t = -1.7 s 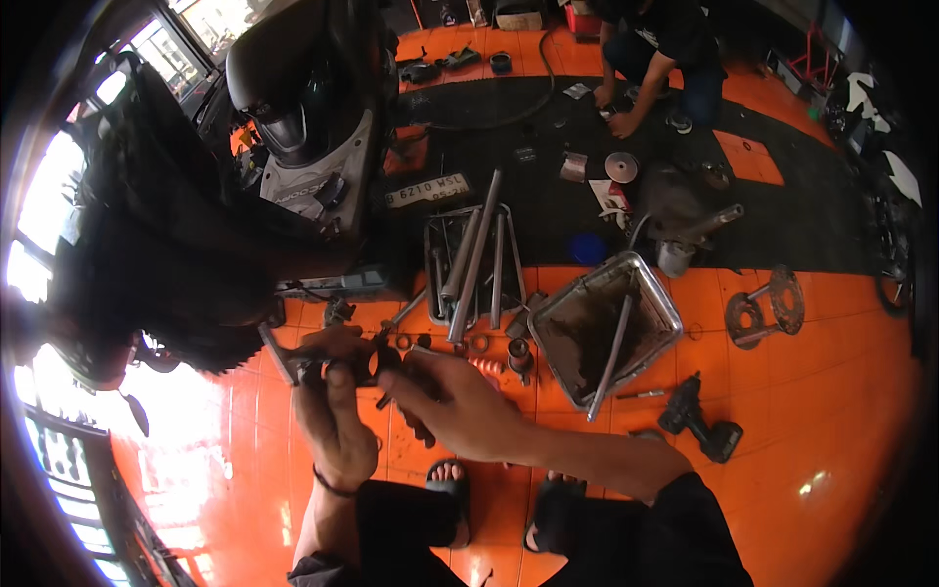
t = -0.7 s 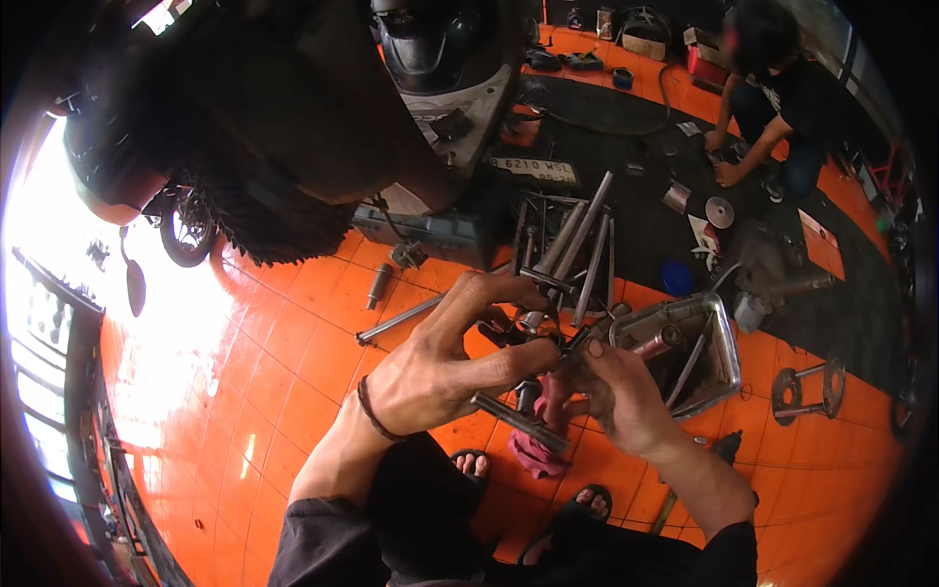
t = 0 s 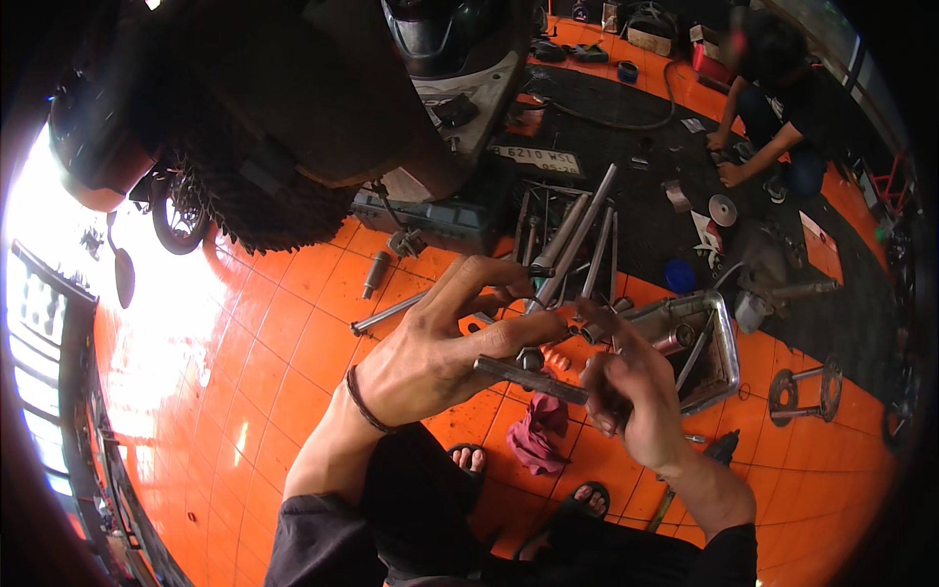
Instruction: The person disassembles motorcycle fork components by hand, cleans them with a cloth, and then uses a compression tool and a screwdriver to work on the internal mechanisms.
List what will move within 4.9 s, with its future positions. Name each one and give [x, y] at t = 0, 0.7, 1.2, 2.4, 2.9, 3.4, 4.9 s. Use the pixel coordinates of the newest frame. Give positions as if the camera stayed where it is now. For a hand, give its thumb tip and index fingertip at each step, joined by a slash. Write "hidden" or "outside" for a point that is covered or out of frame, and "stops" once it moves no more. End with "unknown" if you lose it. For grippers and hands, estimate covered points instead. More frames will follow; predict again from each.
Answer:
metal T-handle compression tool with fork part: [531, 349] [539, 348] [532, 348] [639, 337] [669, 330] [680, 327] [691, 323]
left hand: [524, 362]/[564, 321] [527, 358]/[558, 320] [525, 360]/[554, 320] [646, 366]/[683, 317] [652, 348]/[689, 297] [664, 359]/[684, 301] [667, 357]/[689, 313]
right hand: [617, 353]/[572, 344] [643, 330]/[588, 312] [634, 349]/[601, 324] [619, 373]/[631, 341] [688, 350]/[693, 321] [696, 334]/[707, 304] [705, 335]/[703, 304]

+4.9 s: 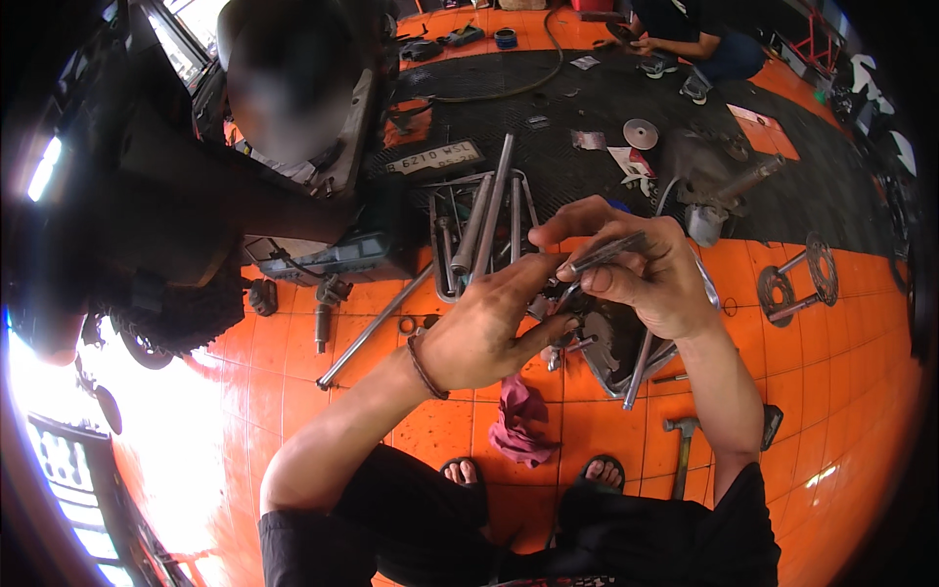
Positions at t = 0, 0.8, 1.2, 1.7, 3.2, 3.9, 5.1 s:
metal T-handle compression tool with fork part: [572, 282] [600, 242] [610, 238] [606, 238] [593, 258] [582, 267] [581, 287]
left hand: [568, 326]/[575, 269] [585, 315]/[585, 237] [579, 307]/[575, 212] [580, 304]/[574, 214] [566, 308]/[566, 227] [556, 309]/[554, 238] [562, 311]/[562, 264]
right hand: [584, 292]/[566, 258] [613, 268]/[616, 199] [626, 255]/[629, 203] [624, 252]/[610, 204] [587, 281]/[569, 228] [577, 279]/[561, 240] [578, 334]/[602, 323]

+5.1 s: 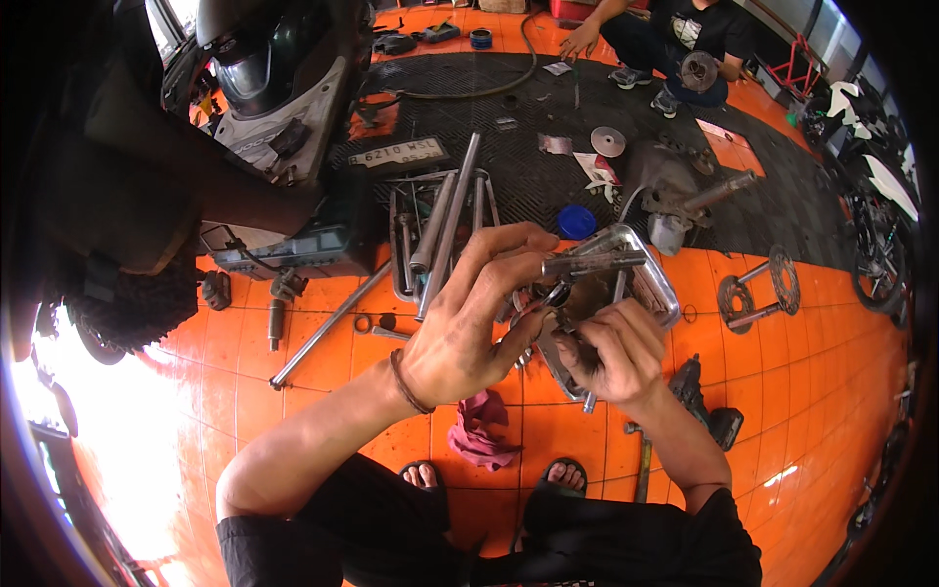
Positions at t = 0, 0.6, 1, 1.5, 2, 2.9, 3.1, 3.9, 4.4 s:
metal T-handle compression tool with fork part: [560, 291] [565, 302] [560, 291] [541, 292] [539, 294] [543, 291] [546, 289] [552, 298] [559, 301]
left hand: [540, 314]/[548, 266] [543, 321]/[559, 273] [540, 323]/[544, 269] [531, 325]/[531, 270] [530, 325]/[534, 271] [526, 327]/[529, 271] [518, 318]/[528, 261] [537, 328]/[540, 275] [538, 329]/[542, 278]
right hand: [553, 339]/[578, 327] [562, 347]/[574, 345] [584, 273]/[570, 269] [574, 266]/[563, 273] [578, 244]/[565, 267] [620, 226]/[559, 232] [620, 214]/[563, 240] [554, 338]/[579, 333] [558, 339]/[579, 331]

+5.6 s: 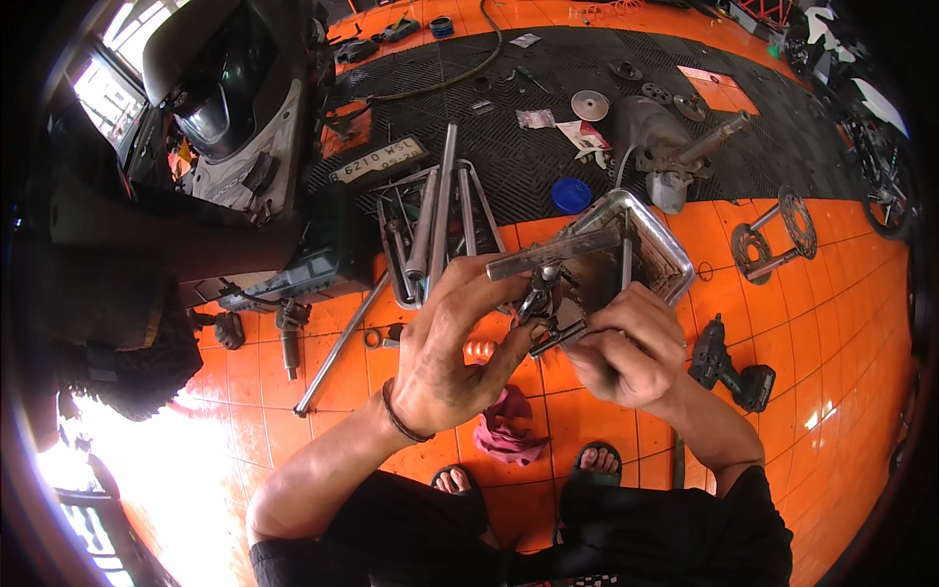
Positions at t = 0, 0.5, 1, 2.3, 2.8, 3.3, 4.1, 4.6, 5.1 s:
left hand: [526, 328]/[509, 276] [531, 325]/[513, 275] [530, 329]/[512, 279] [452, 263]/[470, 278] [494, 306]/[501, 317] [479, 314]/[492, 309] [485, 319]/[501, 285] [500, 305]/[502, 295] [501, 332]/[496, 272]
right hand: [559, 354]/[587, 341] [558, 364]/[576, 350] [575, 331]/[597, 320] [512, 353]/[538, 243] [526, 347]/[552, 247] [518, 351]/[547, 243] [521, 353]/[541, 238] stops

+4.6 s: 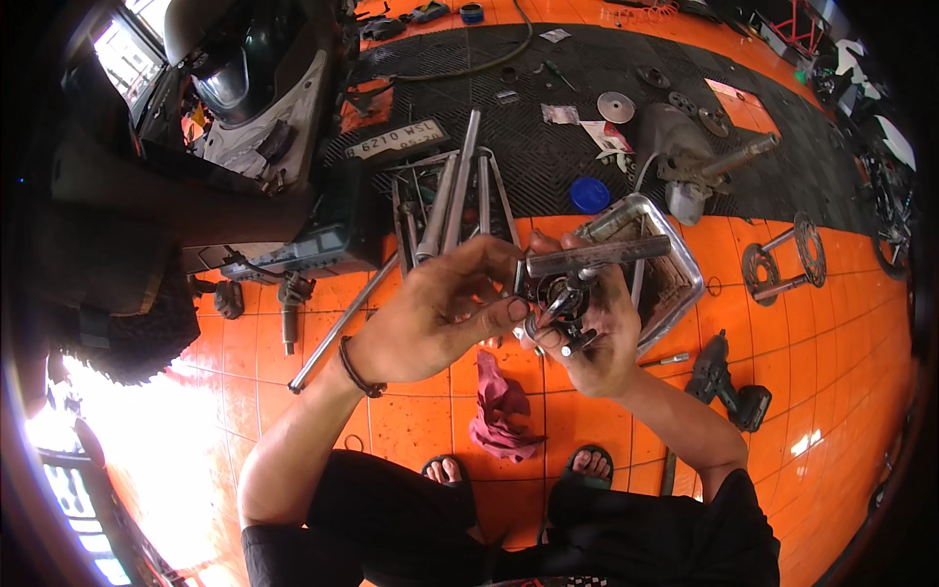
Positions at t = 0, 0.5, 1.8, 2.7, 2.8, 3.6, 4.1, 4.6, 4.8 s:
metal T-handle compression tool with fork part: [563, 295] [562, 299] [561, 319] [544, 312] [548, 312] [548, 313] [532, 310] [535, 328] [532, 310]
left hand: [524, 300]/[525, 290] [518, 328]/[519, 266] [569, 356]/[573, 284] [551, 351]/[554, 279] [550, 353]/[552, 274] [547, 351]/[562, 271] [585, 354]/[549, 249] [584, 368]/[565, 273] [584, 361]/[556, 279]
right hand: [542, 346]/[568, 234] [538, 345]/[568, 236] [577, 352]/[589, 342] [582, 348]/[609, 318] [568, 354]/[602, 312] [583, 311]/[573, 338] [584, 319]/[581, 276] [586, 363]/[595, 291] [585, 370]/[595, 321]

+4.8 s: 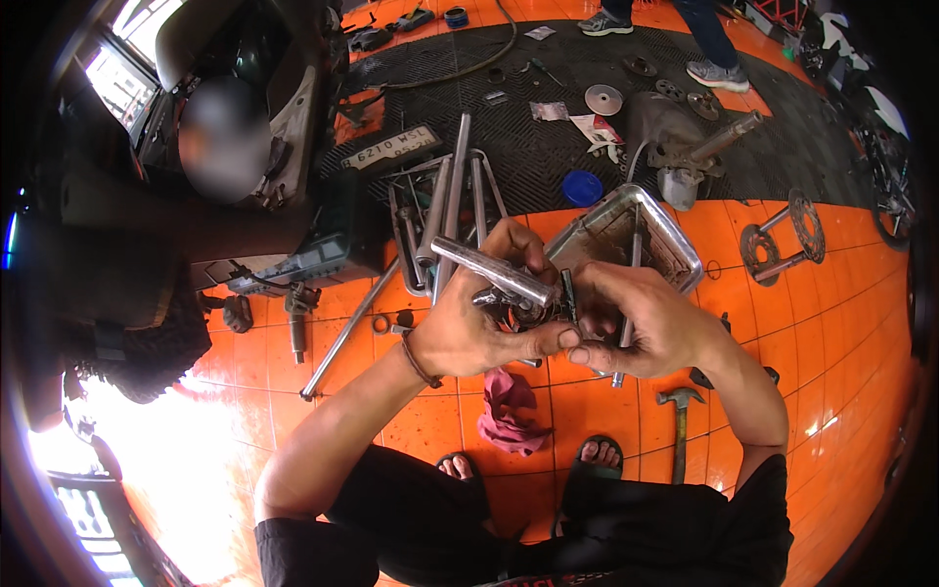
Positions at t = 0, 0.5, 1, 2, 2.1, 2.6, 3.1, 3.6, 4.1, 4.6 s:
metal T-handle compression tool with fork part: [519, 301] [533, 314] [543, 316] [550, 300] [555, 297] [552, 304] [544, 305] [554, 311] [551, 304] [547, 304]
left hand: [572, 347]/[540, 269] [577, 355]/[544, 301] [569, 347]/[539, 300] [592, 351]/[561, 293] [591, 349]/[553, 295] [588, 363]/[557, 298] [585, 365]/[553, 299] [588, 364]/[563, 297] [584, 360]/[551, 287] [581, 357]/[554, 301]
right hand: [574, 355]/[582, 308] [579, 356]/[569, 295] [582, 349]/[584, 312] [589, 347]/[576, 274] [584, 350]/[580, 277] [573, 342]/[581, 287] [567, 323]/[585, 300] [587, 329]/[586, 306] [579, 344]/[580, 283] [574, 334]/[579, 295]

